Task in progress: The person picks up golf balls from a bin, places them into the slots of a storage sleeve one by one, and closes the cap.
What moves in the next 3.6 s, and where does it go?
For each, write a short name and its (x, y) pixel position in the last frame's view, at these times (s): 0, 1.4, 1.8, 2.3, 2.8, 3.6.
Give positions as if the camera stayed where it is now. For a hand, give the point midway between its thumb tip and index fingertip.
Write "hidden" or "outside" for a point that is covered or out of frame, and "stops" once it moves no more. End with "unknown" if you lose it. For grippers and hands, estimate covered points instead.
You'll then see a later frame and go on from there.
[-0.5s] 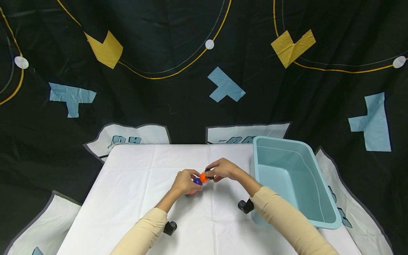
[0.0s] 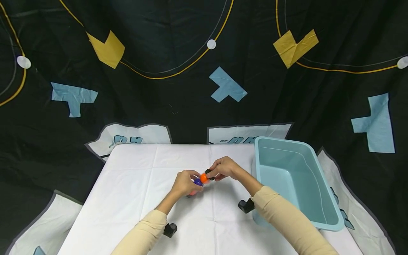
golf ball sleeve with colored balls: (198, 183) (196, 184) (196, 183) (197, 183) (195, 183) (182, 171)
black sleeve cap: (210, 174) (207, 173) (206, 172) (208, 173) (205, 173) (182, 158)
left hand: (203, 184) (202, 183) (202, 183) (203, 183) (200, 183) (184, 168)
right hand: (209, 174) (207, 174) (206, 173) (208, 174) (208, 174) (225, 159)

